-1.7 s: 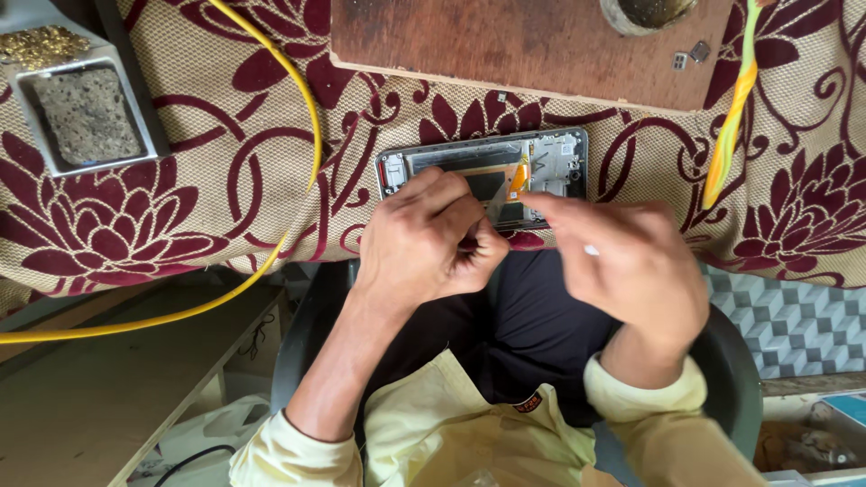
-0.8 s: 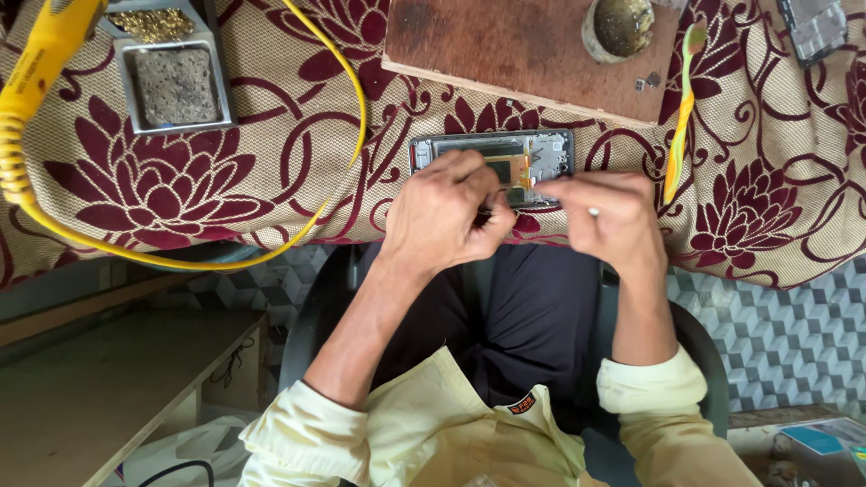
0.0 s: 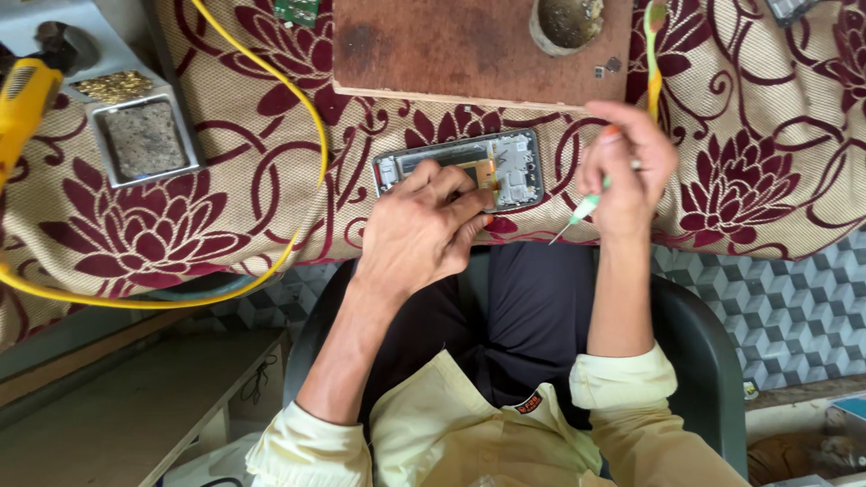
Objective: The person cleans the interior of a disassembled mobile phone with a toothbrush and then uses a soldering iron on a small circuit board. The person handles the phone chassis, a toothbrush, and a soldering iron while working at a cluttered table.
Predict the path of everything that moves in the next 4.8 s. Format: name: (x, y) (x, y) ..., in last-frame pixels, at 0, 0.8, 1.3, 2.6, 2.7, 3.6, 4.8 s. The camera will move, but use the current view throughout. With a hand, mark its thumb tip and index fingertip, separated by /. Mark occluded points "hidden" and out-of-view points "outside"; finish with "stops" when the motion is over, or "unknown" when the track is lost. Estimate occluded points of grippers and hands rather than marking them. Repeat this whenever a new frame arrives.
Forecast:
phone chassis with orange flex cable: (460, 173) (443, 165) (441, 167) (466, 151) (466, 150) (470, 153) (462, 151)
yellow-green toothbrush: (655, 74) (655, 74) (655, 74) (558, 193) (561, 193) (544, 201) (559, 197)
green and white screwdriver: (585, 207) (536, 170) (504, 177) (766, 75) stops
left hand: (485, 223)/(489, 202) (429, 228)/(359, 142) (427, 232)/(357, 144) (439, 216)/(379, 126) (439, 217)/(379, 125) (432, 217)/(382, 124) (430, 218)/(380, 116)
right hand: (612, 130)/(589, 115) (554, 181)/(566, 175) (530, 192)/(540, 176) (570, 241)/(576, 196) (568, 240)/(595, 185) (547, 241)/(538, 207) (551, 233)/(557, 199)

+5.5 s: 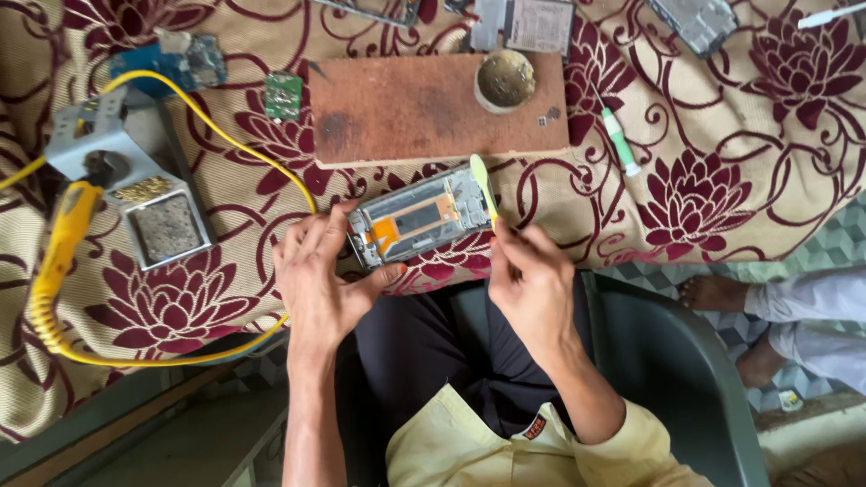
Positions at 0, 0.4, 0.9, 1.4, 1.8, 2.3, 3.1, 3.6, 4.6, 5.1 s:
yellow-green toothbrush: (492, 214) (474, 226) (512, 216) (511, 175) (513, 171) (522, 188) (507, 198) (490, 194) (494, 237) (491, 216)
right hand: (499, 243)/(499, 221) (488, 253)/(481, 233) (546, 220)/(528, 208) (523, 176)/(535, 159) (526, 170)/(537, 157) (526, 192)/(541, 179) (517, 204)/(532, 194) (498, 212)/(499, 194) (494, 248)/(492, 243) (492, 227)/(494, 209)

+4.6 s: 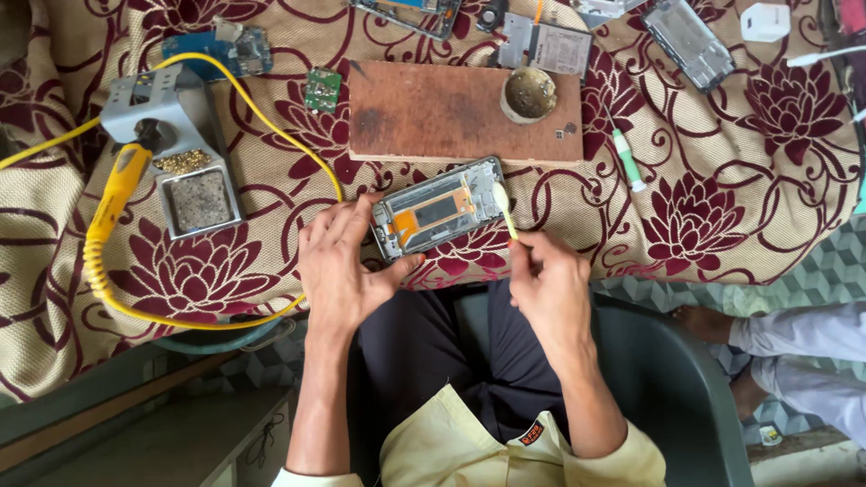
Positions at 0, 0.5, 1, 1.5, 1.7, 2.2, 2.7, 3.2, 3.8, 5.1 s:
yellow-green toothbrush: (513, 233) (512, 212) (515, 208) (507, 231) (514, 246) (514, 253) (515, 232) (520, 231) (512, 256) (550, 206)
right hand: (512, 244)/(510, 239) (513, 222)/(515, 206) (518, 221)/(511, 224) (502, 224)/(496, 229) (509, 249)/(504, 255) (507, 252)/(511, 252) (520, 244)/(516, 227) (526, 239)/(515, 228) (514, 258)/(499, 247) (558, 210)/(556, 196)

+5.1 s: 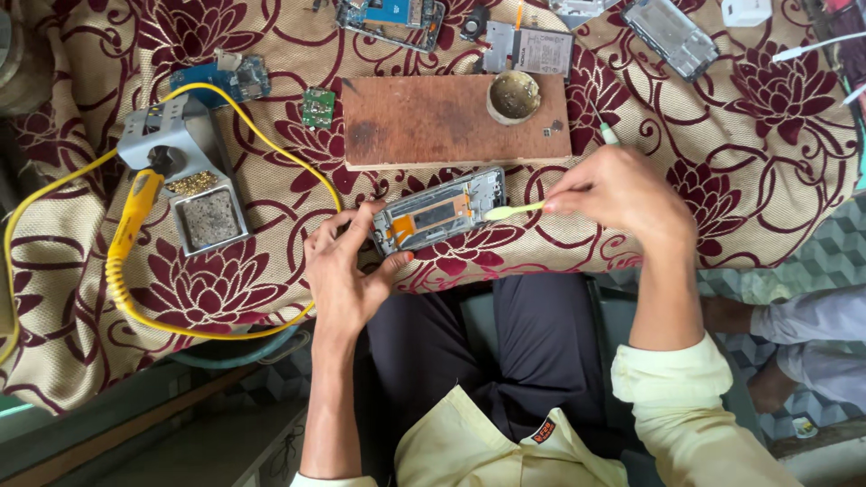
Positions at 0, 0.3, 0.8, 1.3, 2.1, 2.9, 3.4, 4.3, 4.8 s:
yellow-green toothbrush: (540, 206) (543, 207) (523, 213) (516, 221) (516, 218) (525, 213) (529, 213) (526, 213) (520, 220)
right hand: (547, 209)/(544, 196) (543, 212)/(540, 199) (536, 216)/(530, 206) (536, 218)/(534, 205) (534, 217)/(533, 207) (537, 214)/(534, 203) (533, 217)/(531, 206) (537, 212)/(540, 203) (531, 224)/(530, 211)

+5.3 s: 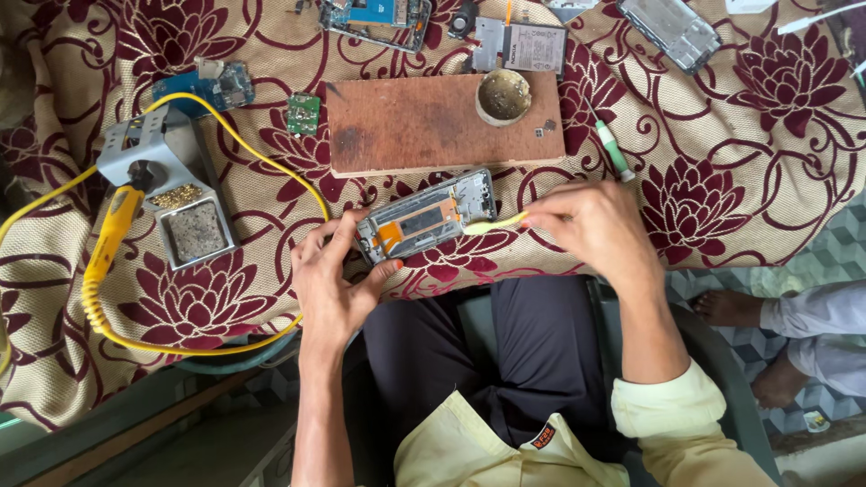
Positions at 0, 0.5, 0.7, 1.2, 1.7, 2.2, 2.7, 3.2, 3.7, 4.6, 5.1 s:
phone chassis with orange flex cable: (425, 216) (425, 218) (426, 218) (424, 218) (425, 218) (423, 218) (424, 214) (438, 221) (426, 216) (427, 250) outside
yellow-green toothbrush: (520, 218) (509, 205) (519, 197) (504, 187) (510, 176) (505, 173) (520, 230) (615, 210) (597, 171) (605, 166) (601, 163)
left hand: (403, 268)/(364, 213) (404, 267)/(363, 213) (403, 269)/(362, 213) (402, 269)/(361, 213) (402, 271)/(360, 215) (401, 271)/(362, 212) (403, 269)/(357, 207) (417, 278)/(372, 219) (376, 264)/(372, 239) (371, 255)/(386, 282) (176, 7)/outside
right hand: (533, 217)/(529, 210) (524, 205)/(524, 194) (537, 191)/(533, 193) (520, 187)/(516, 181) (516, 174)/(520, 166) (518, 179)/(522, 170) (527, 241)/(531, 235) (623, 200)/(601, 205) (600, 160)/(583, 165) (611, 152)/(594, 161) (605, 153)/(589, 161)

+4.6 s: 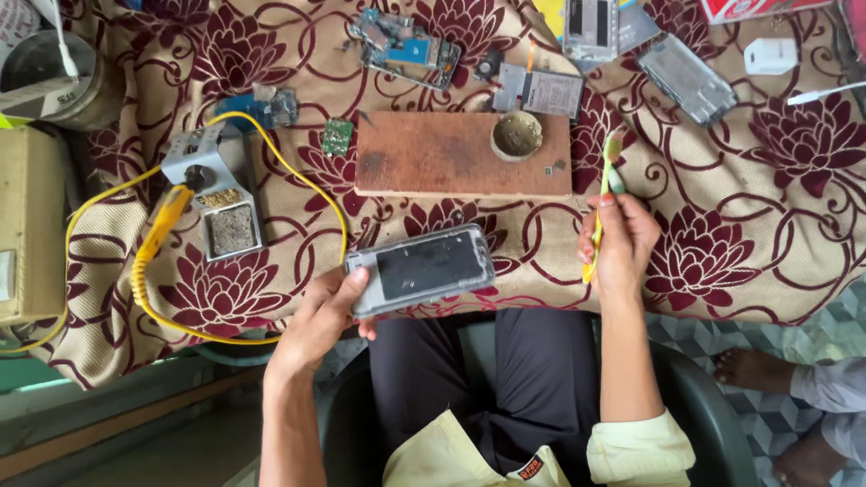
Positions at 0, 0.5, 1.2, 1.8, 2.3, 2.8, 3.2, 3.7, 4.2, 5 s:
phone chassis with orange flex cable: (419, 269) (240, 29) outside stops
blue circuit board: (256, 110) (256, 110) (261, 103) outside (289, 99) (290, 77) stops
dark phone midframe: (413, 61) (413, 61) (413, 61) (413, 61) (413, 61) (413, 61) (413, 61) (413, 61) (420, 50) (371, 17)
phone motherboard with blue label: (399, 43) (399, 43) (399, 43) (399, 43) (399, 43) (412, 40) (432, 22) (389, 39) (410, 32) (374, 33)
left hand: (365, 267)/(378, 294) (230, 47)/(228, 32) (247, 109)/(239, 89) (202, 21)/(217, 34) (265, 94)/(256, 69) (372, 43)/(399, 12) (435, 31)/(426, 6) (347, 54)/(368, 25) (404, 60)/(394, 45) (359, 2)/(363, 3)

